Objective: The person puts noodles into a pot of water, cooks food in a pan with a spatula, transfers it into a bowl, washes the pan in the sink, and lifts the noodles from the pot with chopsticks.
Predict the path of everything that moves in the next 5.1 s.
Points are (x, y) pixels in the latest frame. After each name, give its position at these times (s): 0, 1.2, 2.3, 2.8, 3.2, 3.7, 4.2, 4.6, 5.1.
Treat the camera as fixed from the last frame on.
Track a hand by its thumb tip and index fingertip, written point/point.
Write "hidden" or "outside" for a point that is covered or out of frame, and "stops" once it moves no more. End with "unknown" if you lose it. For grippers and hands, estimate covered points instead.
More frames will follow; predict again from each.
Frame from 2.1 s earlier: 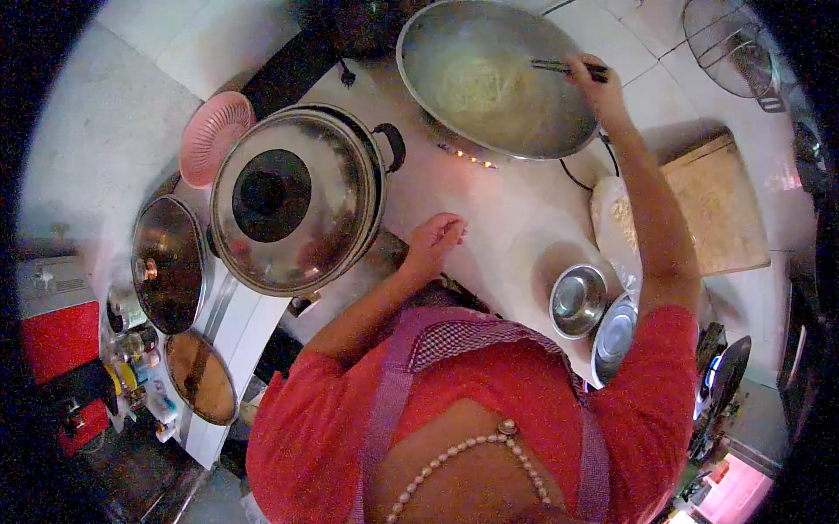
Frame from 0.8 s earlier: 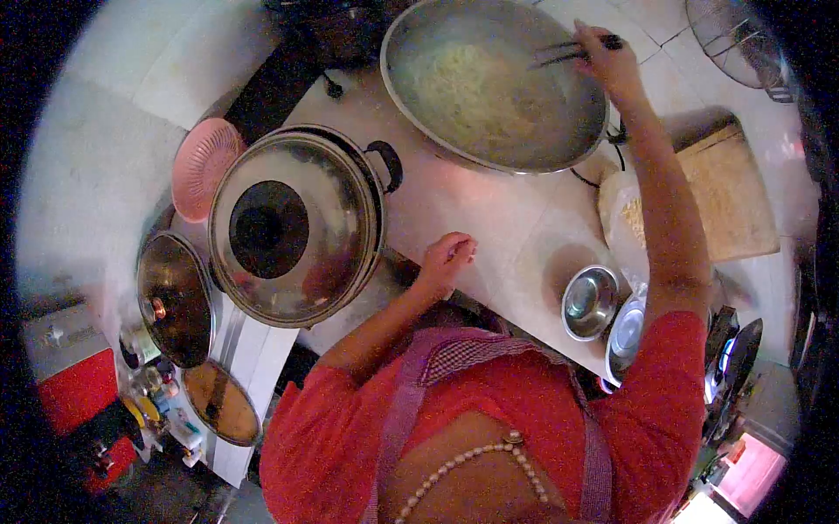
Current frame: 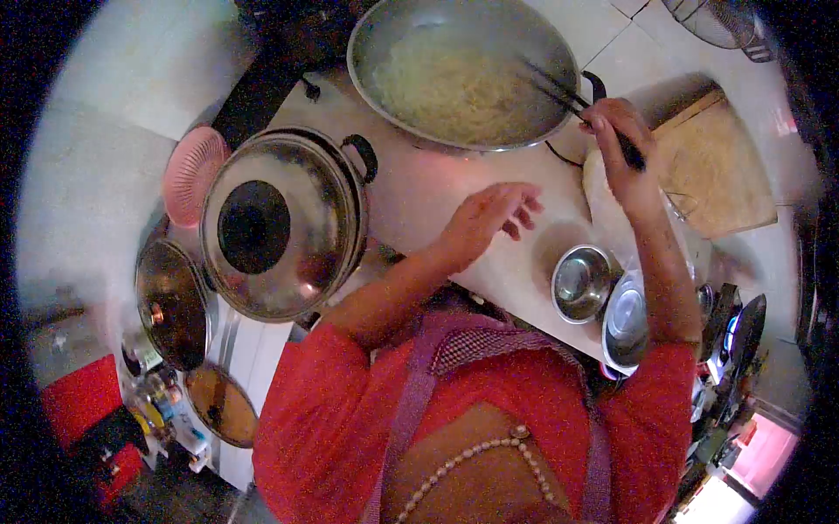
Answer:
black chopsticks: (581, 109) (624, 211) (626, 174) (584, 138) (532, 102) (440, 56) (655, 271) (679, 392) (701, 407)
long metal spatula: hidden hidden hidden hidden hidden hidden hidden (743, 419) (740, 383)
left hand: (513, 192)/(533, 195) (622, 242)/(612, 199) (650, 186)/(642, 195) unknown
right hand: (592, 126)/(592, 107) (647, 183)/(643, 175) unknown

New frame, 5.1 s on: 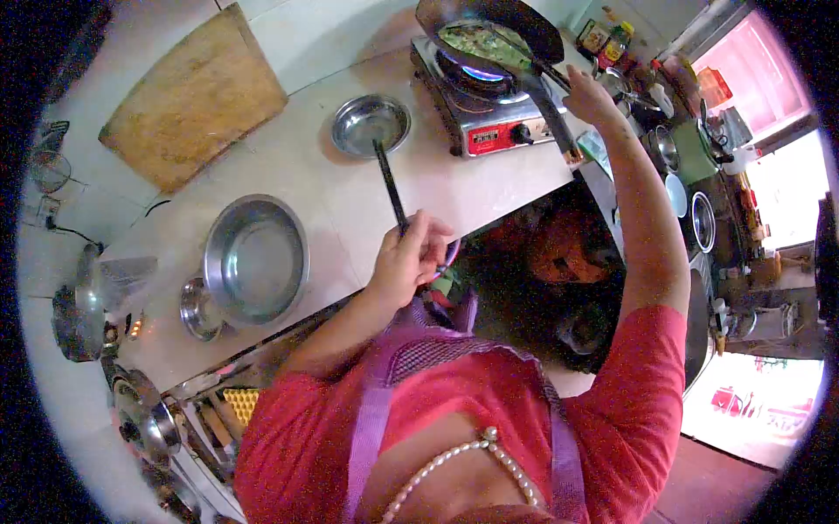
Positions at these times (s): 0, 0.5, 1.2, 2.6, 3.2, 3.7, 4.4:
black chopsticks: (401, 220) (499, 134) (548, 125) (550, 127) (551, 126) (473, 155) (357, 176)
long metal spatula: (540, 63) (578, 6) (610, 52) (590, 7) (561, 18) (544, 3) (584, 12)
left hand: (420, 215)/(445, 238) (515, 131)/(525, 145) (580, 140)/(566, 134) (581, 129)/(565, 120) (579, 129)/(569, 129) (482, 128)/(484, 143) (363, 154)/(361, 164)
right hand: (569, 97)/(567, 68) (639, 33)/(625, 13) (660, 72)/(644, 56) (656, 8)/outside (612, 34)/(599, 18) (582, 15)/(572, 1) (624, 6)/(625, 9)

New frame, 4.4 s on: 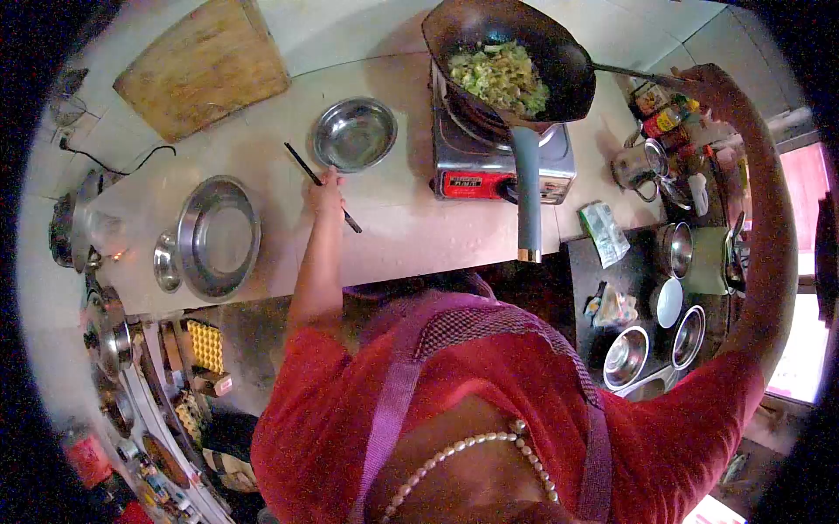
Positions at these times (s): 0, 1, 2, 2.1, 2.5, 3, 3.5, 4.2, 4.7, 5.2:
black chopsticks: (323, 187) (291, 215) (152, 299) (154, 289) (168, 261) (178, 281) (191, 247) (357, 59) (441, 3) (454, 17)
long metal spatula: (627, 72) (581, 116) (534, 132) (526, 135) (490, 149) (490, 149) (553, 108) (608, 75) (630, 92) (635, 82)
medium steel bowl: (354, 134) (323, 163) (159, 287) (162, 277) (177, 256) (187, 241) (214, 203) (420, 21) (473, 16) (498, 15)
left hand: (333, 167)/(331, 175) (308, 207)/(308, 211) (163, 306)/(163, 300) (165, 297)/(166, 294) (178, 272)/(177, 268) (186, 270)/(185, 270) (204, 238)/(202, 238) (379, 37)/(376, 43) (463, 9)/(455, 5) (473, 21)/(462, 7)
right hand: (680, 82)/(683, 85) (641, 162)/(635, 135) (224, 283)/(224, 269) (229, 284)/(232, 271) (275, 286)/(279, 274) (298, 272)/(300, 259) (308, 276)/(307, 257) (667, 101)/(664, 80) (692, 91)/(680, 65) (682, 60)/(676, 31)

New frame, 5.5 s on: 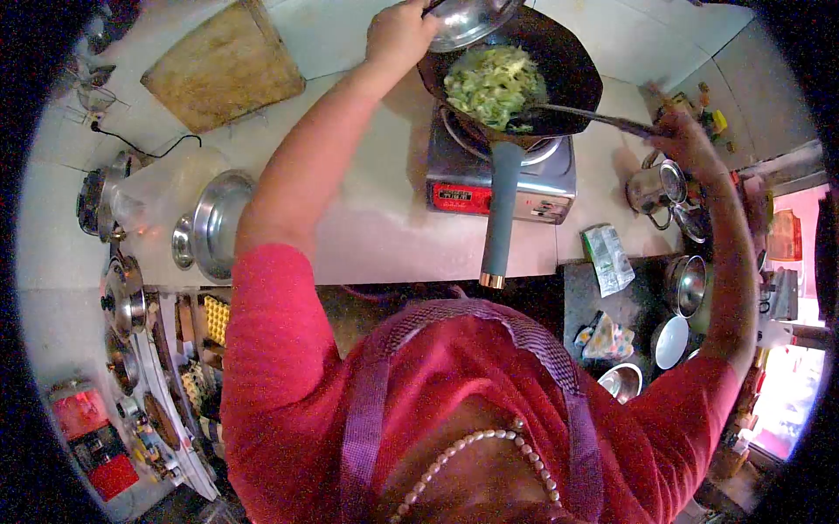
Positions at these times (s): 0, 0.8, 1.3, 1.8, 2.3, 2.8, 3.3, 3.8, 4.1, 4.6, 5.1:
black chopsticks: (430, 10) (421, 33) (427, 50) (407, 42) (403, 41) (413, 31) (455, 4) (431, 3) (439, 4) (416, 17) (305, 184)
long metal spatula: (593, 117) (621, 69) (586, 45) (601, 50) (585, 57) (600, 56) (630, 82) (639, 66) (614, 99) (641, 110) (570, 128)
medium steel bowl: (472, 17) (477, 28) (488, 31) (466, 26) (466, 23) (476, 21) (502, 5) (496, 19) (507, 16) (469, 21) (323, 138)
left hand: (436, 15)/(428, 4) (446, 28)/(436, 29) (452, 37)/(448, 45) (432, 34)/(430, 39) (430, 32)/(425, 33) (441, 25)/(441, 29) (461, 6)/outside (452, 21)/(445, 16) (457, 21)/(450, 14) (427, 25)/(420, 17) (318, 168)/(312, 170)
right hand: (651, 141)/(653, 88) (700, 128)/(701, 79) (692, 122)/(658, 56) (706, 140)/(686, 87) (704, 142)/(678, 96) (691, 145)/(682, 107) (715, 174)/(717, 138) (706, 173)/(713, 139) (687, 196)/(689, 169) (710, 227)/(715, 199) (679, 180)/(673, 145)

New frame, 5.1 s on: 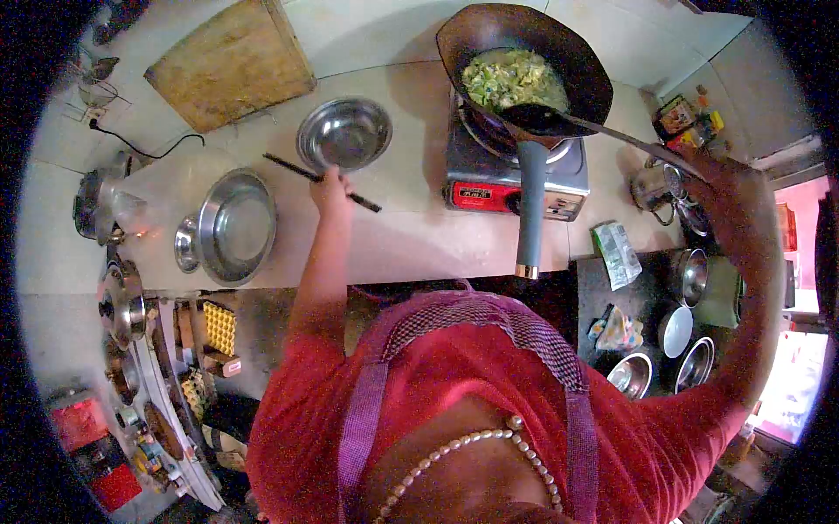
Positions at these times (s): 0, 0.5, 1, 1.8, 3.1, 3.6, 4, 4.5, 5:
black chopsticks: (323, 182) (329, 217) (452, 213) (489, 211) (469, 229) (470, 230) (461, 236) (437, 247) (277, 241)
long metal spatula: (606, 131) (587, 45) (638, 111) (610, 105) (589, 84) (615, 94) (590, 84) (547, 111) (529, 161)
medium steel bowl: (345, 135) (347, 165) stops
left hand: (337, 166)/(330, 168) (339, 196)/(341, 205) (482, 220)/(482, 225) (524, 229)/(532, 222) (512, 237)/(518, 233) (510, 235)/(517, 234) (505, 235)/(513, 227) (492, 232)/(501, 243) (320, 221)/(322, 212)
right hand: (696, 178)/(690, 148) (646, 88)/(633, 57) (744, 157)/(726, 112) (653, 155)/(651, 150) (661, 117)/(650, 94) (687, 136)/(679, 109) (649, 129)/(655, 119) (588, 173)/(584, 139) (590, 232)/(602, 212)

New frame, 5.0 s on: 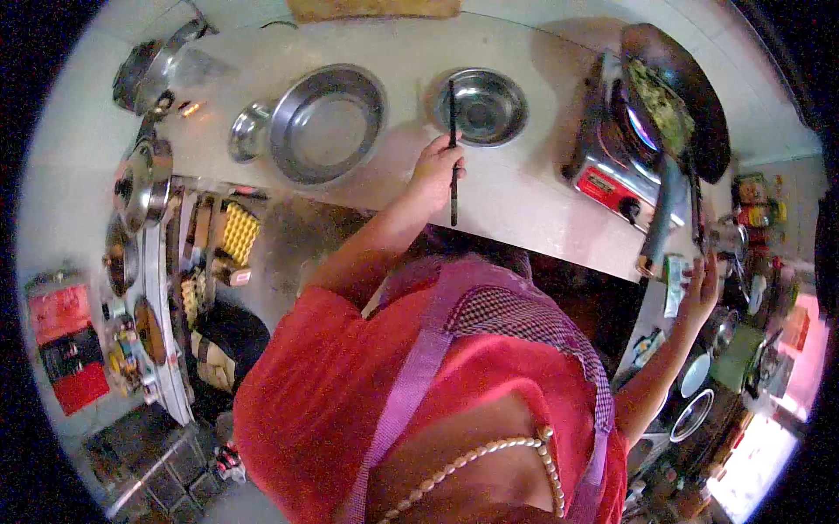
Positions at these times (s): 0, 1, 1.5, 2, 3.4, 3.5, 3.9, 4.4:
black chopsticks: (454, 152) (367, 138) (382, 143) (429, 166) (445, 167) stops
long metal spatula: (694, 196) (694, 196) (694, 196) (694, 196) (740, 158) (752, 169) stops
left hand: (460, 149)/(462, 141) (383, 131)/(383, 124) (396, 141)/(398, 154) (423, 168)/(424, 164) (679, 226)/(676, 230) (680, 224)/(677, 227) (680, 227)/(678, 232) (678, 223)/(668, 227)
right hand: (698, 262)/(708, 249) (597, 274)/(602, 259) (596, 268)/(598, 255) (601, 293)/(605, 279) (763, 221)/(766, 196) (772, 228)/(774, 211) (765, 227)/(767, 212) (769, 232)/(770, 206)

